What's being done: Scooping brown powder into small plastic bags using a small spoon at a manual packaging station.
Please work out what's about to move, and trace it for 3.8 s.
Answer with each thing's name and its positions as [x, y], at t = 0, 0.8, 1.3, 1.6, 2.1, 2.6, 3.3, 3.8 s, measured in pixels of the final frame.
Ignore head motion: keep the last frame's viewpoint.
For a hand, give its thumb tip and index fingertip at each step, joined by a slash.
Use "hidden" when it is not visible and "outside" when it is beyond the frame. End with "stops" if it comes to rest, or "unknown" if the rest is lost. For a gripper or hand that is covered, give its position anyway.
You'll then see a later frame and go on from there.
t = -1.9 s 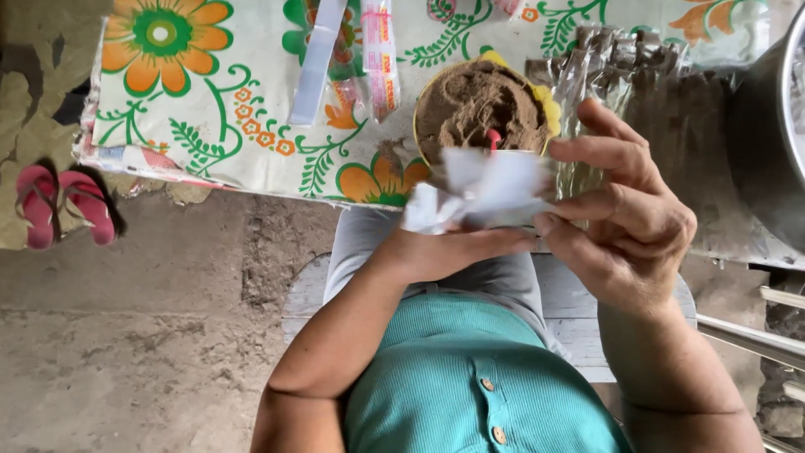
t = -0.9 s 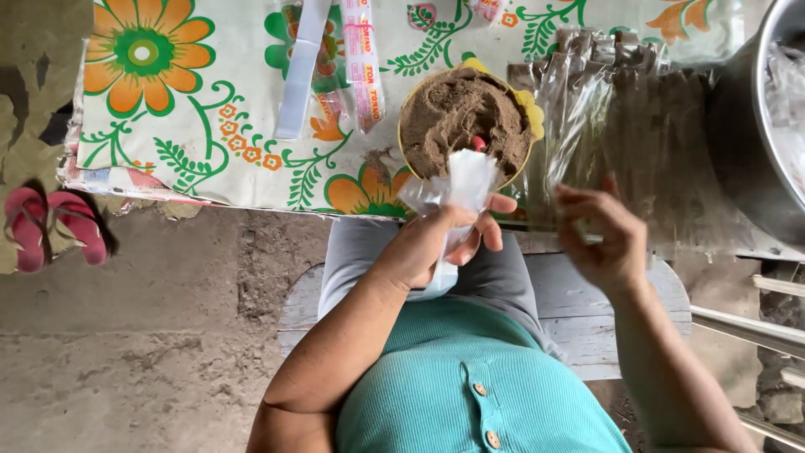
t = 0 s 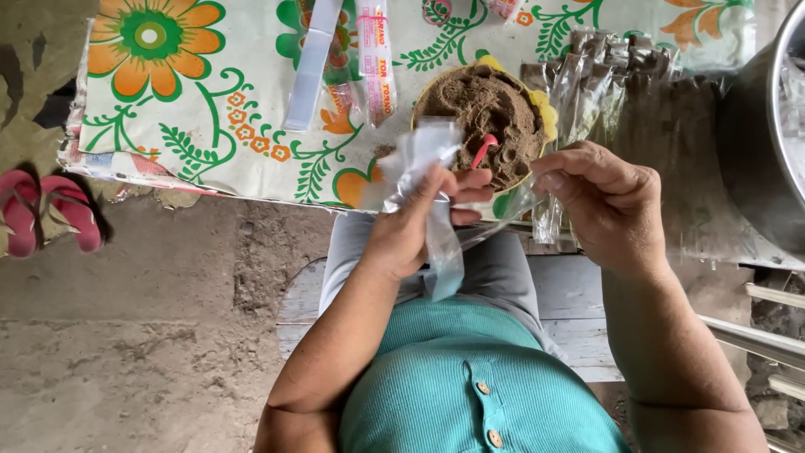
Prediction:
small red spoon: [483, 151] [483, 151] [483, 151] [483, 151] [486, 154] [507, 116] [521, 111] [517, 126]
bundle of small plastic bags: [425, 182] [459, 193] [457, 196] [437, 189] [403, 181] [401, 181] [417, 170] [426, 164]
narrow clear plastic bag: [501, 220] [487, 218] [493, 215] [475, 205] [441, 190] [437, 190] [455, 190] [464, 179]
left hand: [439, 175]/[459, 198] [505, 222]/[512, 217] [499, 219]/[502, 229] [478, 212]/[472, 204] [449, 196]/[440, 196] [443, 203]/[431, 186] [463, 203]/[452, 181] [477, 191]/[467, 162]
right hand: [543, 175]/[536, 169] [516, 185]/[521, 189] [532, 201]/[536, 181] [556, 181]/[557, 184] [482, 165]/[472, 151] [502, 113]/[523, 84] [520, 111]/[531, 72] [517, 127]/[533, 81]

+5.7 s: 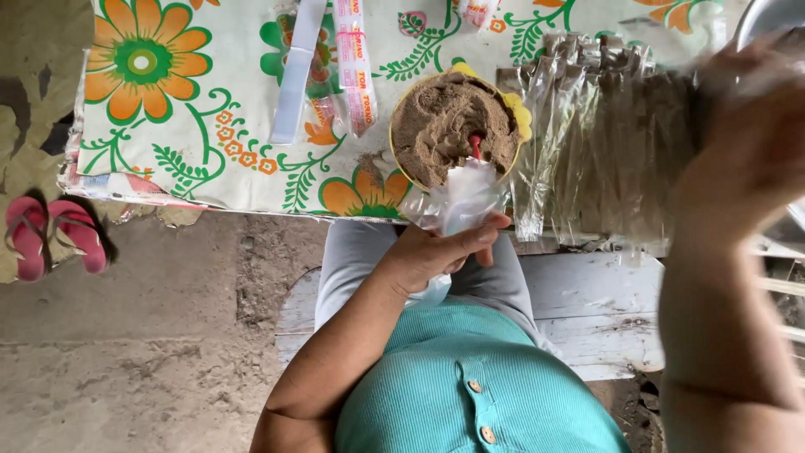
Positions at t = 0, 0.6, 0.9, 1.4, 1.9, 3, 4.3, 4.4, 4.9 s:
bundle of small plastic bags: [459, 204] [465, 191] [451, 195] [450, 193] [448, 193] [427, 190] [426, 194] [421, 194] [379, 184]
narrow clear plastic bag: hidden hidden [494, 205] [493, 209] [494, 205] [473, 206] [466, 210] [463, 210] [419, 194]
left hand: [494, 234]/[504, 224] [495, 209]/[513, 186] [482, 212]/[497, 209] [488, 224]/[494, 192] [487, 224]/[488, 200] [463, 212]/[464, 213] [461, 226]/[456, 232] [456, 226]/[451, 230] [435, 218]/[418, 204]

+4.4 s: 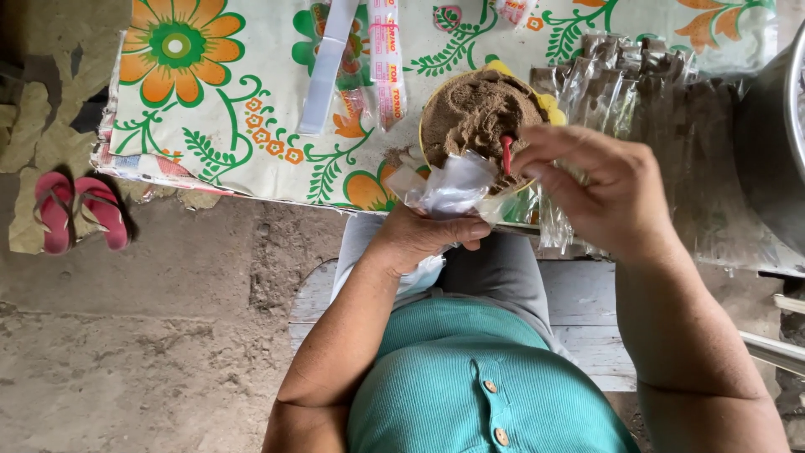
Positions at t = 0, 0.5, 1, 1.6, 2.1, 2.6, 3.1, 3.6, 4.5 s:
small red spoon: [507, 155] [504, 149] [502, 146] [536, 138] [526, 157] [514, 151] stops
bundle of small plastic bags: [448, 191] [406, 179] [403, 182] [431, 173] [445, 161] [454, 183] [503, 225] [495, 210] [496, 190]
narrow clear plastic bag: [489, 210] [447, 191] [445, 194] [468, 190] [483, 176] [503, 217] [580, 218] [701, 114] hidden
left hand: [482, 226]/[476, 229] [461, 216]/[444, 201] [458, 217]/[441, 197] [467, 208]/[457, 189] [484, 193]/[482, 164] [492, 220]/[492, 191] [541, 267]/[556, 253] [530, 240]/[545, 230] [520, 202]/[544, 190]
right hand: [526, 166]/[520, 135] [513, 155]/[497, 142] [506, 139]/[519, 120] [545, 124]/[548, 99] [552, 174]/[556, 172] [514, 220]/[517, 207] [660, 210]/[647, 191] outside/[799, 193] [599, 258]/[609, 210]

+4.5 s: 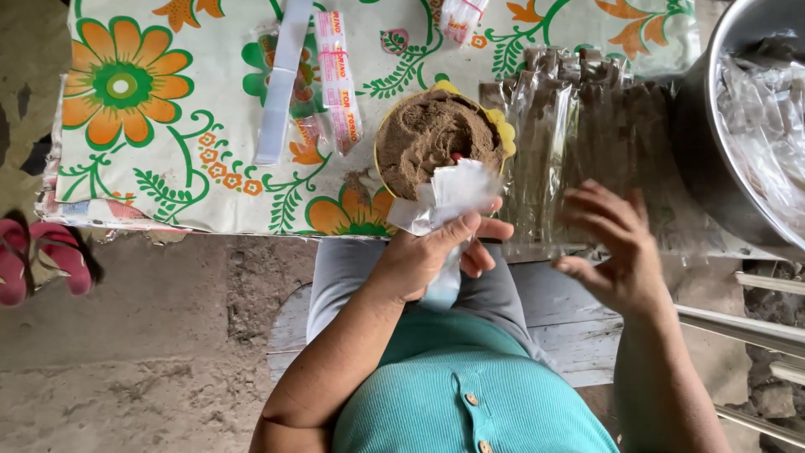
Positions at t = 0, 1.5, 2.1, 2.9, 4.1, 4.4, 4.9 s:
small red spoon: [455, 157] [455, 157] [455, 157] [435, 148] [480, 152] [453, 172] [453, 172]
bundle of small plastic bags: [450, 205] [427, 206] [369, 200] [350, 199] [398, 183] [404, 196] [447, 236]
narrow clear plastic bag: hidden [465, 234] [410, 206] [386, 206] [434, 191] [442, 217] [503, 238]
left hand: [472, 216]/[497, 201] [470, 240]/[471, 238] [412, 223]/[408, 214] [402, 219]/[384, 209] [441, 202]/[438, 190] [449, 226]/[444, 197] [481, 271]/[483, 255]
right hand: [554, 262]/[560, 215] [499, 226]/[502, 215] [486, 188]/[469, 164] [440, 139]/[449, 116] [506, 177]/[496, 181] [459, 252]/[455, 200] [514, 242]/[518, 233]

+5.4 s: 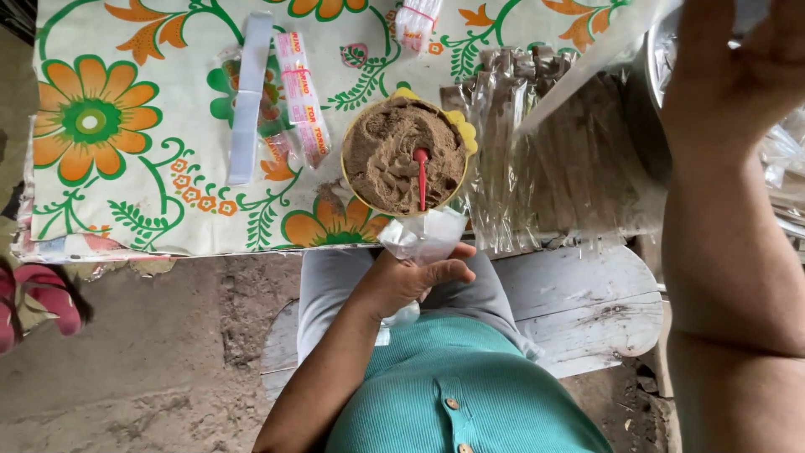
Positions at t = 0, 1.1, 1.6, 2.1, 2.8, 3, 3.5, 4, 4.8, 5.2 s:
small red spoon: [421, 177] [421, 177] [421, 177] [421, 177] [421, 177] [421, 177] [417, 172] [400, 129] [418, 134] [413, 155]
bundle of small plastic bags: [423, 238] [384, 214] [401, 214] [391, 211] [375, 214] [376, 211] [342, 211] [313, 211] [340, 201] [356, 186]
narrow clear plastic bag: hidden [433, 222] [435, 232] [428, 224] [417, 225] [419, 222] [376, 208] [354, 207] [383, 203] [396, 194]
left hand: [464, 268]/[470, 255] [406, 214]/[422, 190] [443, 239]/[446, 212] [437, 233]/[440, 231] [424, 242]/[412, 226] [425, 241]/[408, 225] [383, 218]/[366, 217] [355, 220]/[346, 210] [384, 220]/[376, 204] [400, 206]/[389, 195]

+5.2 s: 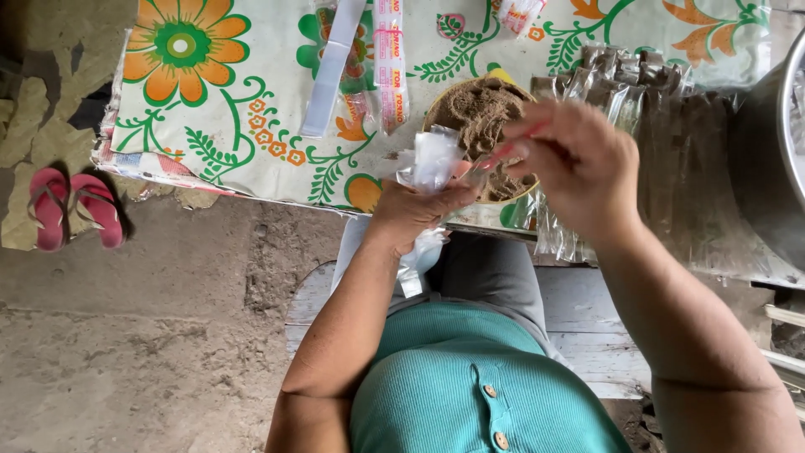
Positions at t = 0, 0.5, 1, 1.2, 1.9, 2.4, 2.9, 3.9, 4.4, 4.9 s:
bundle of small plastic bags: [430, 166] [442, 174] [460, 183] [456, 185] [489, 205] [522, 260] [556, 258] [438, 201] [489, 214] [470, 207]
narrow clear plastic bag: [469, 182] [479, 190] [496, 214] [498, 209] [533, 246] [708, 110] hidden hidden hidden hidden
narrow clear plastic bag: hidden hidden hidden hidden hidden hidden hidden [533, 253] [534, 240] [522, 233]
left hand: [472, 195]/[460, 181] [494, 201]/[483, 184] [500, 224]/[502, 184] [497, 226]/[495, 182] [531, 233]/[543, 199] [550, 304]/[549, 273] [578, 301]/[582, 289] [463, 196]/[489, 222] [528, 251]/[528, 226] [515, 250]/[510, 221]
right hand: [522, 141]/[521, 119] [506, 216]/[501, 173] [517, 221]/[521, 202] [563, 206]/[563, 206] [560, 230]/[573, 224] [789, 63]/outside [631, 249]/[638, 244] [591, 226]/[595, 225] [563, 235]/[569, 228] [555, 226]/[558, 229]

